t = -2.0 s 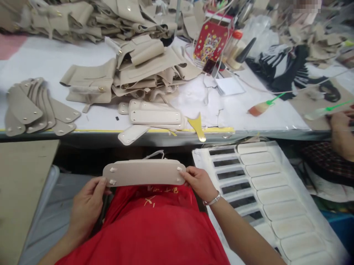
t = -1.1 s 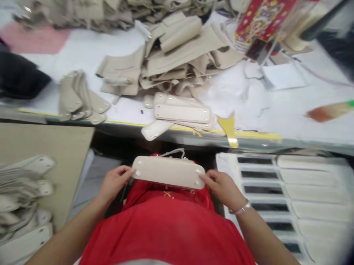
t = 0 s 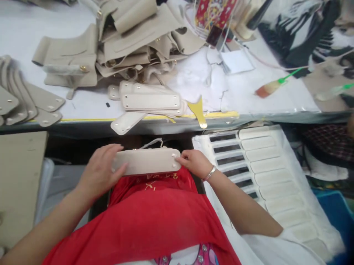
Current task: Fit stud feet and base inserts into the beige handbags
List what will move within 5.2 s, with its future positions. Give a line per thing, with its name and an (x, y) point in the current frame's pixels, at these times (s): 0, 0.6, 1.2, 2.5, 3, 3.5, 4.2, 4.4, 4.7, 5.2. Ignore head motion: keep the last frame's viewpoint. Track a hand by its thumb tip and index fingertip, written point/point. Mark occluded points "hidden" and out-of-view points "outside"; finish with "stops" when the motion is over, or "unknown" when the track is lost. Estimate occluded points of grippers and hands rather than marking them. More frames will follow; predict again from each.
beige studded base panel: (146, 161) (144, 162) (145, 161) (138, 161) (129, 163) (133, 162) (130, 164) stops
beige handbag body with clasp: (152, 147) hidden hidden (139, 147) (129, 174) hidden hidden hidden hidden hidden
left hand: (128, 164)/(125, 150) (174, 171)/(174, 154) (174, 172)/(175, 153) (100, 164)/(98, 168) (99, 162)/(100, 168) (104, 165)/(103, 172) (101, 165)/(99, 173) stops
right hand: (176, 158)/(183, 164) (177, 158)/(183, 164) (177, 157)/(183, 164) (149, 165)/(154, 145) (141, 175)/(141, 148) (148, 174)/(146, 151) (143, 173)/(140, 152) (115, 179)/(115, 154) (106, 176)/(108, 154) (104, 175)/(106, 153)

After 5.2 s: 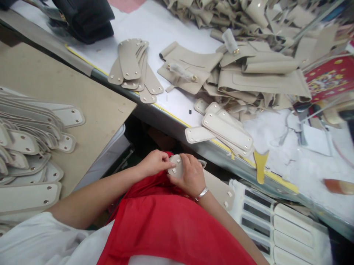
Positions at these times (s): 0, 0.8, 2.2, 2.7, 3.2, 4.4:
left hand: (175, 165)/(167, 168) (177, 163)/(169, 168) (174, 168)/(164, 168) (177, 166)/(173, 160) (196, 186)/(205, 169) (198, 187)/(199, 168)
right hand: (170, 174)/(179, 156) (171, 174)/(181, 155) (170, 177)/(179, 158) (193, 191)/(202, 165) (197, 194)/(204, 172) (206, 189)/(211, 176)

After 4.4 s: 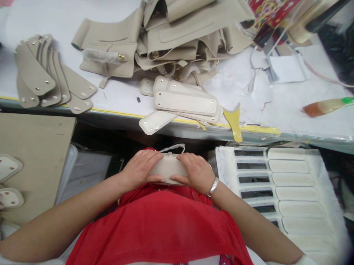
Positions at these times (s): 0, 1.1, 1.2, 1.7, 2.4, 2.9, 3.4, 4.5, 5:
beige studded base panel: (169, 169) (170, 175) (170, 174) (172, 175) (170, 174) (170, 172) (168, 172) (168, 169) (171, 168)
beige handbag body with clasp: hidden (171, 188) (171, 187) hidden hidden hidden hidden (164, 154) (168, 152)
left hand: (163, 180)/(163, 158) (163, 164)/(161, 159) (163, 169)/(164, 159) (159, 187)/(161, 174) (158, 187)/(162, 172) (159, 187)/(161, 171) (158, 186)/(161, 170) (140, 169)/(134, 159) (138, 168)/(132, 167)
right hand: (171, 178)/(178, 160) (178, 195)/(181, 165) (176, 194)/(179, 166) (178, 192)/(179, 165) (170, 188)/(172, 162) (164, 185)/(172, 162) (163, 183)/(168, 163) (171, 185)/(171, 158) (167, 185)/(169, 159)

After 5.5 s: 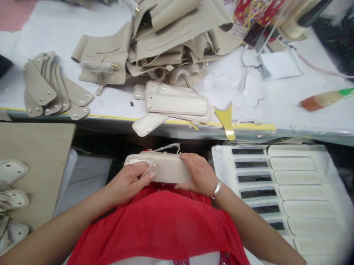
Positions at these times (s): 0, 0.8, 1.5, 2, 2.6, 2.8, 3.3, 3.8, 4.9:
beige studded base panel: (171, 171) (162, 170) (164, 170) (156, 170) (151, 171) (150, 173) (153, 169) (160, 169) (161, 171)
beige handbag body with clasp: (152, 157) (171, 155) (160, 153) hidden hidden hidden hidden hidden (166, 157)
right hand: (177, 187)/(180, 158) (202, 173)/(205, 162) (197, 173)/(203, 169) (128, 180)/(130, 156) (125, 180)/(129, 155) (124, 178)/(129, 157) (135, 181)/(134, 153) (167, 181)/(171, 155) (193, 175)/(200, 184)

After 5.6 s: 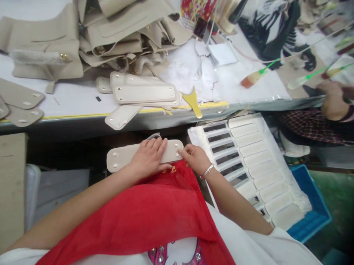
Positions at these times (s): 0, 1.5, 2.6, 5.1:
left hand: (170, 165)/(165, 140) (172, 158)/(169, 142) (148, 165)/(140, 144) unknown
right hand: (179, 150)/(185, 156) (181, 153)/(185, 146) (146, 153)/(154, 144) unknown

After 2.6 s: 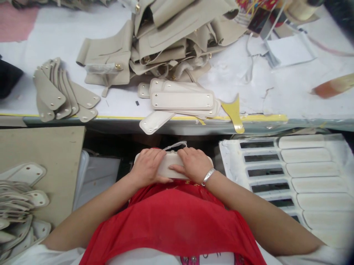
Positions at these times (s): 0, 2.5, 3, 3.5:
beige handbag body with clasp: (174, 151) hidden hidden (75, 177)

